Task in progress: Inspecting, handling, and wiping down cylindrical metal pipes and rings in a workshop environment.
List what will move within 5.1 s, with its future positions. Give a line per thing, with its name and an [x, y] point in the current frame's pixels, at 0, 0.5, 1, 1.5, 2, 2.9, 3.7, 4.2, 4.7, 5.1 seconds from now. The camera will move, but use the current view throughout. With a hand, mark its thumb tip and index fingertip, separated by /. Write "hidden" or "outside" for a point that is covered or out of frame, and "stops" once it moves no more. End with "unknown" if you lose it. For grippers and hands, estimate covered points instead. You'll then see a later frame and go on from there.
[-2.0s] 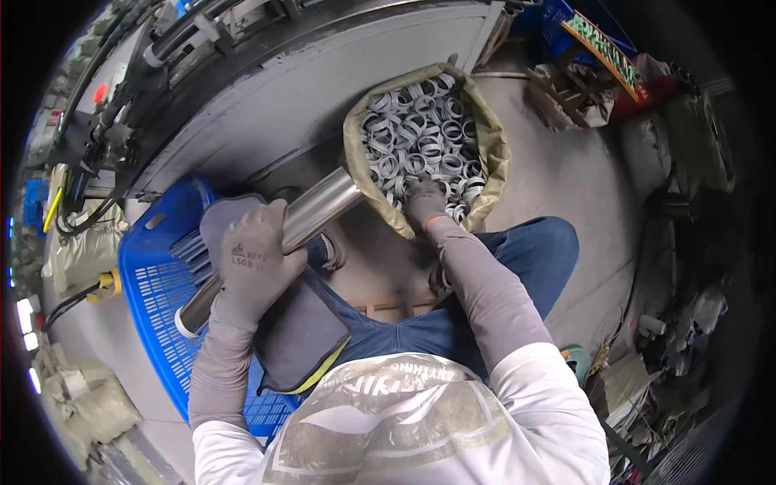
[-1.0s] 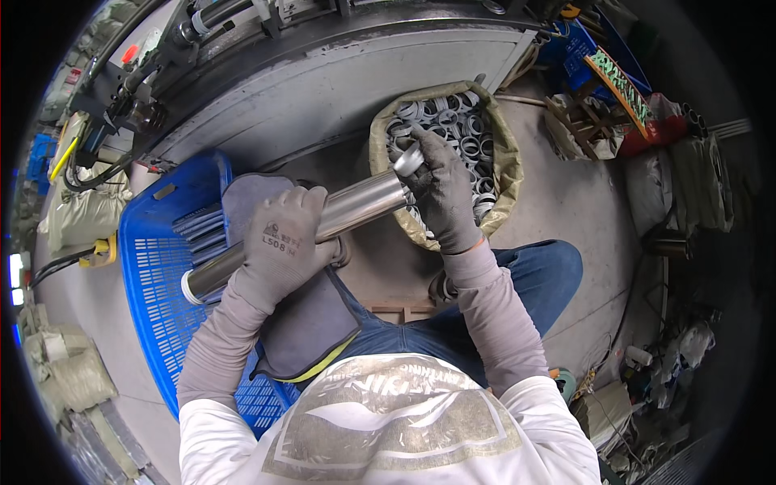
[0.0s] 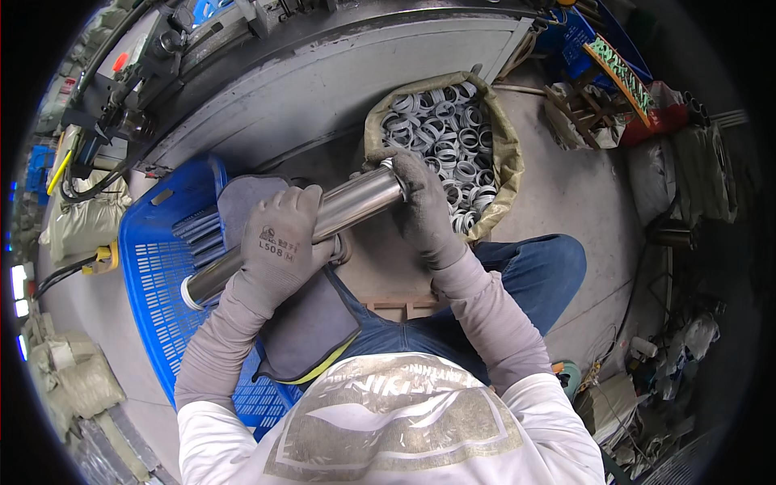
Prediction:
shiny steel pipe: [295, 230] [294, 227] [232, 43] outside outside stops
shiny steel pipe: hidden hidden hidden hidden hidden [259, 310] [292, 233] [287, 233] [265, 137] [263, 219]
grey plastic ring: [396, 178] [387, 181] [386, 8] outside hidden hidden hidden hidden hidden hidden
grey plastic ring: hidden hidden hidden [488, 167] [486, 169] [431, 177] [403, 203] [327, 226] [242, 257] [181, 282]
left hand: [330, 243]/[313, 203] [321, 244]/[316, 190] [239, 77]/[242, 28] outside [203, 218]/[198, 207] [259, 296]/[252, 280] [332, 241]/[334, 205] [336, 237]/[336, 205] [257, 151]/[268, 116] [259, 241]/[247, 188]
right hand: [386, 177]/[376, 160] [393, 157]/[377, 149] [454, 181]/[459, 175] [476, 174]/[483, 164] [476, 169]/[477, 164] [429, 158]/[417, 150] [391, 200]/[384, 176] [373, 188]/[366, 179] [404, 153]/[393, 146] [397, 102]/[422, 96]

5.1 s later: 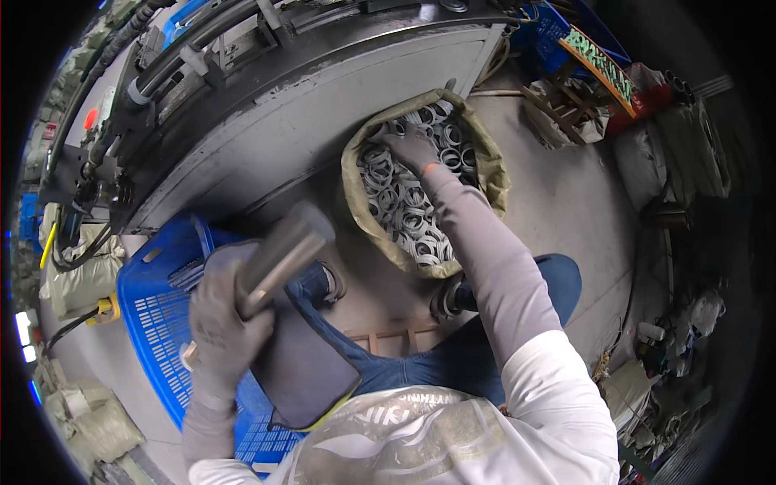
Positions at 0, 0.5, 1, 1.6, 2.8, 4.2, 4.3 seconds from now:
shiny steel pipe: [257, 285] [266, 279] [265, 281] [260, 277] [262, 278] [290, 286] [290, 286]
grey plastic ring: [189, 356] [194, 344] [196, 344] [192, 333] [193, 340] [207, 359] [207, 359]
left hand: [258, 306]/[236, 257] [271, 307]/[249, 257] [269, 303]/[250, 253] [262, 316]/[244, 259] [268, 301]/[249, 250] [304, 297]/[289, 258] [304, 297]/[290, 258]
right hand: [381, 131]/[406, 119] [406, 194]/[411, 180] [440, 154]/[445, 149] [425, 129]/[444, 124] [448, 163]/[461, 153] [423, 261]/[425, 186] [423, 253]/[424, 184]

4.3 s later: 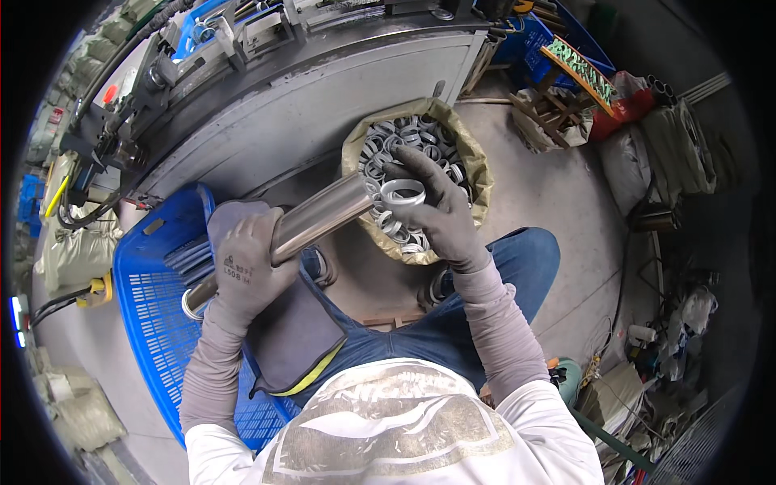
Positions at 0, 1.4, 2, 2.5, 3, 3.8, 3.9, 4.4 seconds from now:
shiny steel pipe: [279, 240] [267, 244] [222, 30] [254, 8] [219, 34] stops
shiny steel pipe: hidden hidden hidden hidden hidden [256, 351] [248, 332] [255, 264]
grey plastic ring: [193, 304] [179, 320] [125, 109] [164, 71] hidden hidden hidden hidden
grey plastic ring: [403, 193] [353, 182] outside outside hidden hidden hidden hidden
grey plastic ring: hidden hidden hidden [455, 171] [480, 164] [403, 190] [394, 192] [366, 209]
left hand: [291, 253]/[281, 212] [280, 260]/[275, 208] [251, 41]/[262, 2] [264, 16]/outside [196, 281]/[191, 272] [266, 316]/[263, 306] [246, 309]/[237, 297] [288, 259]/[279, 226]
right hand: [398, 206]/[399, 153] [385, 155]/[387, 144] [425, 161]/[426, 157] [455, 149]/[441, 145] [467, 169]/[475, 140] [404, 171]/[398, 170] [397, 162]/[377, 172] [360, 191]/[350, 194]

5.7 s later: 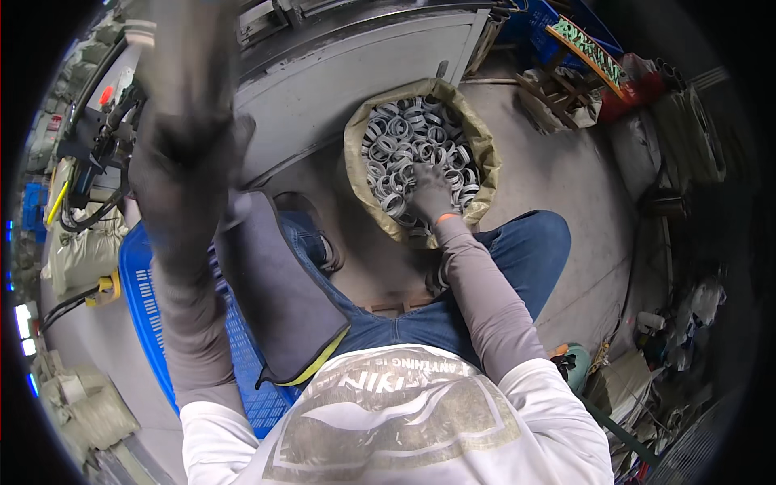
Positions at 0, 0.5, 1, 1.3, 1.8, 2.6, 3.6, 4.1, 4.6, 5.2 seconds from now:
shiny steel pipe: [194, 109] [278, 237] [283, 237] [281, 238] [267, 228] [238, 187] [201, 32] stops
shiny steel pipe: hidden hidden hidden hidden hidden hidden hidden [244, 302] [247, 318] [260, 249]
grey plastic ring: hidden [181, 298] [185, 296] [184, 290] [181, 312] [142, 265] hidden hidden hidden hidden
grey plastic ring: hidden [386, 186] [384, 187] [373, 176] [355, 158] [361, 113] hidden hidden hidden hidden
grey plastic ring: hidden hidden hidden hidden hidden [444, 124] [458, 140] [444, 158] [384, 166] [360, 198]
left hand: [230, 139]/[214, 104] [307, 246]/[294, 207] [315, 250]/[299, 213] [315, 252]/[303, 215] [277, 242]/[265, 198] [243, 208]/[238, 156] [178, 137]/[176, 119] [268, 292]/[264, 287] [242, 293]/[236, 287] [319, 241]/[310, 190]
right hand: [405, 190]/[409, 166] [391, 205]/[370, 166] [365, 183]/[361, 160] [374, 173]/[359, 172] [433, 145]/[438, 132] [441, 142]/[438, 121] [454, 146]/[448, 130] [436, 169]/[435, 150] [388, 144]/[371, 147] [351, 195]/[338, 174]

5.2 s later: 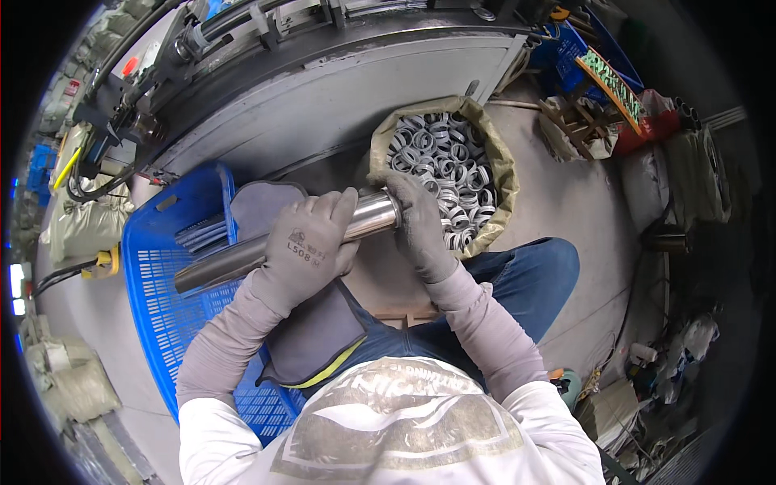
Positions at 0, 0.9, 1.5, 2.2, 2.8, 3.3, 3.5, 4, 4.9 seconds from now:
shiny steel pipe: [289, 242] [285, 244] [247, 76] [299, 219] [307, 224] [309, 227] [312, 225] [305, 220] outside
grey plastic ring: [395, 207] hidden hidden [200, 285] [193, 275] [195, 274] [197, 272] [195, 286] [176, 38]
grey plastic ring: hidden hidden hidden [437, 178] [417, 163] [410, 189] [412, 191] [405, 172] outside
left hand: [349, 244]/[349, 191] [357, 237]/[370, 191] [278, 119]/[258, 90] [315, 224]/[309, 185] [327, 234]/[322, 200] [332, 237]/[327, 202] [335, 236]/[331, 204] [309, 241]/[309, 194] outside
right hand: [387, 202]/[378, 180] [377, 193]/[370, 185] [417, 201]/[431, 205] [457, 177]/[436, 163] [424, 167]/[422, 151] [394, 194]/[397, 163] [404, 179]/[399, 162] [424, 152]/[418, 143] [478, 170]/[477, 145]

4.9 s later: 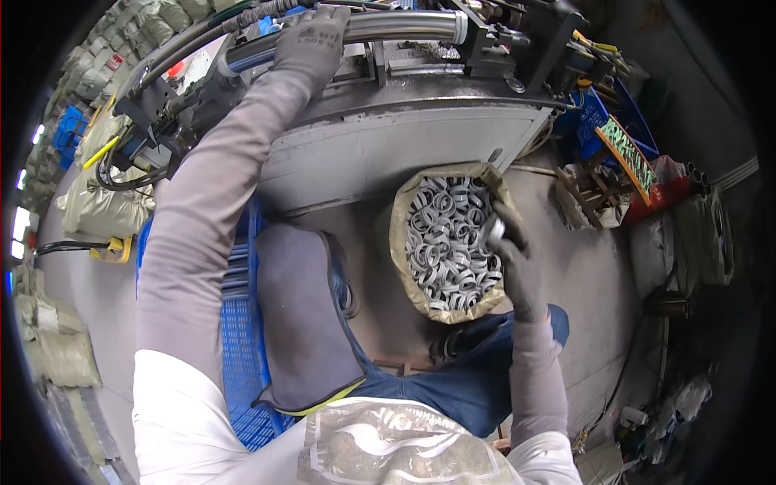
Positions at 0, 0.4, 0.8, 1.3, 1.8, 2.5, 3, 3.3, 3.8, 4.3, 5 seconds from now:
shiny steel pipe: [339, 29] [333, 38] [308, 52] stops
shiny steel pipe: hidden hidden hidden [252, 308] [236, 323] [318, 282] [310, 281] [360, 211] [328, 247] [327, 269] [332, 275]
grey plastic ring: [460, 27] [433, 31] hidden hidden hidden hidden hidden hidden hidden hidden hidden
grey plastic ring: [496, 232] [480, 240] [494, 242] [469, 248] [433, 247] [420, 270] [361, 278] [313, 283] [218, 292] [220, 310] [225, 304]
grey plastic ring: hidden hidden hidden hidden hidden hidden hidden hidden hidden [433, 235] [434, 256]
left hand: [335, 44]/[343, 9] [333, 53]/[342, 27] [226, 259]/[222, 249] [284, 309]/[280, 304] [243, 293]/[239, 284] [360, 292]/[358, 268] [360, 290]/[360, 265] [367, 274]/[358, 254] [331, 261]/[338, 215] [334, 287]/[335, 248] [348, 295]/[343, 263]
right hand: [489, 241]/[491, 217] [483, 251]/[480, 228] [498, 239]/[494, 219] [459, 252]/[461, 235] [435, 232]/[423, 222] [406, 266]/[408, 245] [406, 251]/[399, 242] [479, 223]/[459, 221] [422, 262]/[434, 239] [434, 244]/[429, 219] [416, 250]/[417, 227]

